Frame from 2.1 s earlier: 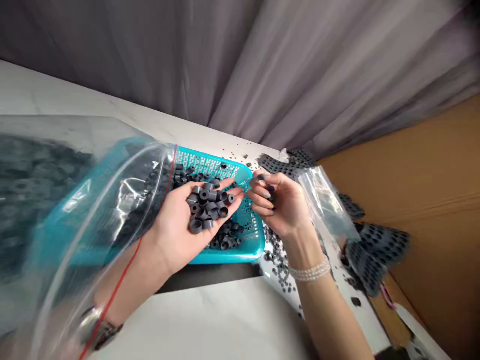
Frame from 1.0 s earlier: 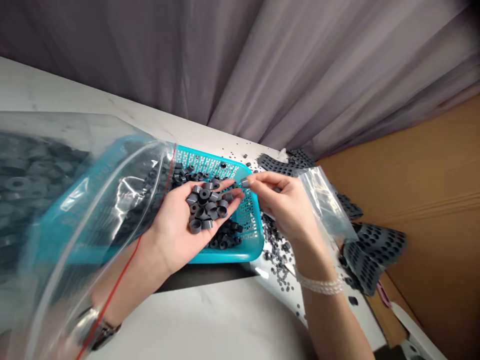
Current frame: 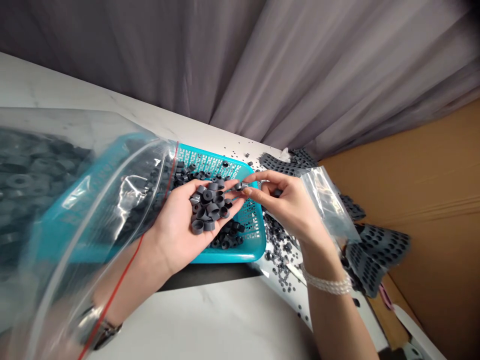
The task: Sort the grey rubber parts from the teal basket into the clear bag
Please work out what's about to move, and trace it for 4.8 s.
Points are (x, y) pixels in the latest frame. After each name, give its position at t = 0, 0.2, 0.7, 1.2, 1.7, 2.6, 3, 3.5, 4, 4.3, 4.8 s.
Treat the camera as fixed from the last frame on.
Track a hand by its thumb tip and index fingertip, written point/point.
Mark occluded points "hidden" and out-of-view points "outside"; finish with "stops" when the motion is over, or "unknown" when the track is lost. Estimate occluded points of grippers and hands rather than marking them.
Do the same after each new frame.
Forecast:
grey rubber cap: (240, 186) (243, 186) (261, 176) hidden hidden hidden hidden hidden hidden hidden hidden
grey rubber cap: hidden hidden (237, 183) (238, 184) (261, 170) hidden hidden hidden hidden hidden hidden
grey rubber cap: hidden hidden hidden hidden hidden hidden hidden (224, 206) (258, 195) (257, 204) hidden
right hand: (244, 187)/(242, 185) (246, 186)/(246, 184) (264, 174)/(264, 183) (261, 166)/(252, 177) (263, 163)/(253, 176) unknown

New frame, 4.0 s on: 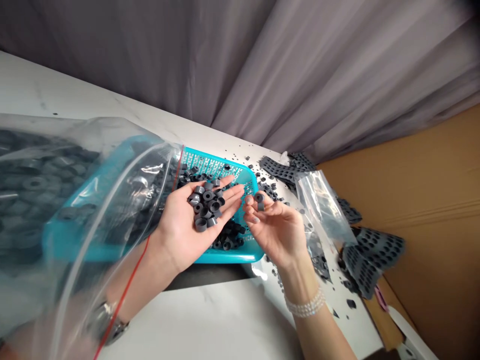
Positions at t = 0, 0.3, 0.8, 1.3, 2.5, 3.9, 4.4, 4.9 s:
grey rubber cap: hidden hidden (243, 209) (257, 204) hidden hidden hidden hidden
grey rubber cap: hidden hidden hidden hidden hidden (253, 180) (268, 186) hidden
right hand: (264, 208)/(263, 199) (258, 194)/(263, 204) (240, 214)/(244, 194) (266, 197)/(255, 192) (259, 190)/(264, 209) (258, 179)/(260, 186) (252, 182)/(265, 185) (284, 176)/(287, 194)

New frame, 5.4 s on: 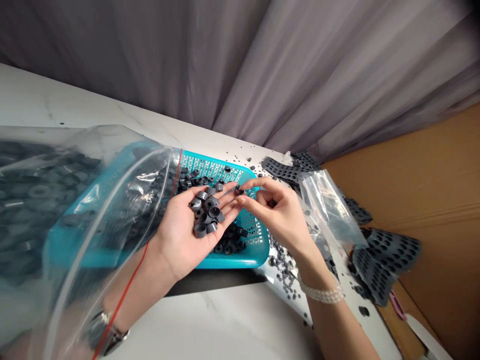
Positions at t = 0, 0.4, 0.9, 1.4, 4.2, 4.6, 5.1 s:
handful of grey rubber parts: (207, 212) (209, 211) (210, 214) (211, 216) (206, 214) (211, 217) (213, 220)
grey rubber cap: (239, 191) (280, 194) hidden hidden hidden hidden hidden
grey rubber cap: hidden hidden hidden hidden hidden (223, 214) (262, 216)
left hand: (211, 189)/(228, 181) (215, 189)/(232, 181) (219, 191)/(233, 180) (218, 192)/(228, 178) (201, 180)/(227, 179) (208, 186)/(229, 179) (212, 192)/(234, 185)
right hand: (242, 196)/(243, 192) (278, 182)/(283, 194) (256, 189)/(264, 188) (239, 190)/(236, 189) (233, 191)/(228, 189) (228, 227)/(227, 219) (265, 216)/(259, 209)

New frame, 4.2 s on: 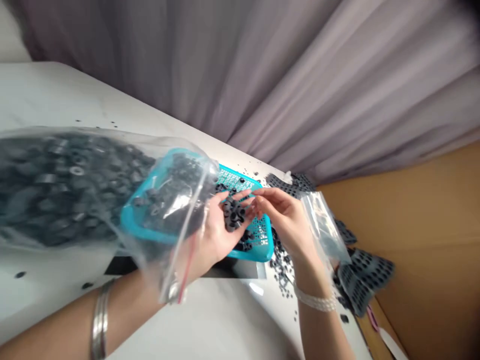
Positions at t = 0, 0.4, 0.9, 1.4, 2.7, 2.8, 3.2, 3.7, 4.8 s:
handful of grey rubber parts: (233, 213) (232, 217) (233, 219) (236, 222) (234, 220) (234, 220) (236, 221) (236, 222) (240, 227)
grey rubber cap: hidden (245, 215) (275, 220) hidden hidden hidden hidden hidden hidden
left hand: (234, 186)/(251, 188) (234, 192)/(248, 188) (236, 196)/(251, 194) (239, 198)/(257, 196) (239, 193)/(251, 190) (240, 192)/(252, 189) (242, 193)/(260, 193) (241, 195)/(259, 196) (248, 198)/(268, 198)
right hand: (258, 198)/(253, 196) (249, 226)/(247, 220) (278, 221)/(274, 215) (253, 221)/(253, 222) (248, 222)/(244, 212) (249, 222)/(246, 215) (252, 225)/(248, 220) (248, 227)/(246, 219) (255, 216)/(250, 211)

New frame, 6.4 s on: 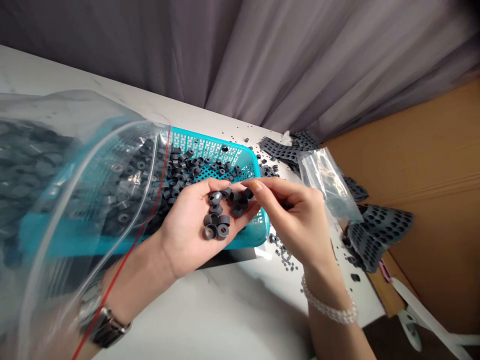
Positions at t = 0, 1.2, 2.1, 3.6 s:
handful of grey rubber parts: (223, 212) (222, 213) (222, 219) (218, 225)
left hand: (233, 186)/(236, 179) (229, 182)/(243, 175) (236, 188)/(247, 181) (231, 181)/(252, 182)
right hand: (253, 184)/(239, 189) (254, 186)/(244, 186) (235, 196)/(236, 190) unknown

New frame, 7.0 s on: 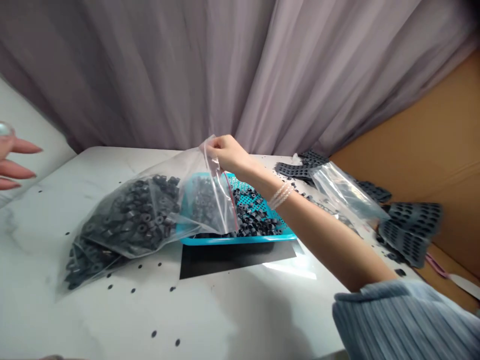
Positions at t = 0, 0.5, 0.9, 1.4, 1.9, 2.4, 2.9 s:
handful of grey rubber parts: hidden hidden hidden (268, 189) (251, 204) (256, 209) (256, 211)
right hand: (203, 149)/(209, 159) (257, 236)/(248, 210) (263, 219)/(258, 219) (267, 185)/(265, 180) (267, 195)/(253, 192) (268, 180)/(259, 179) (262, 195)/(256, 195)

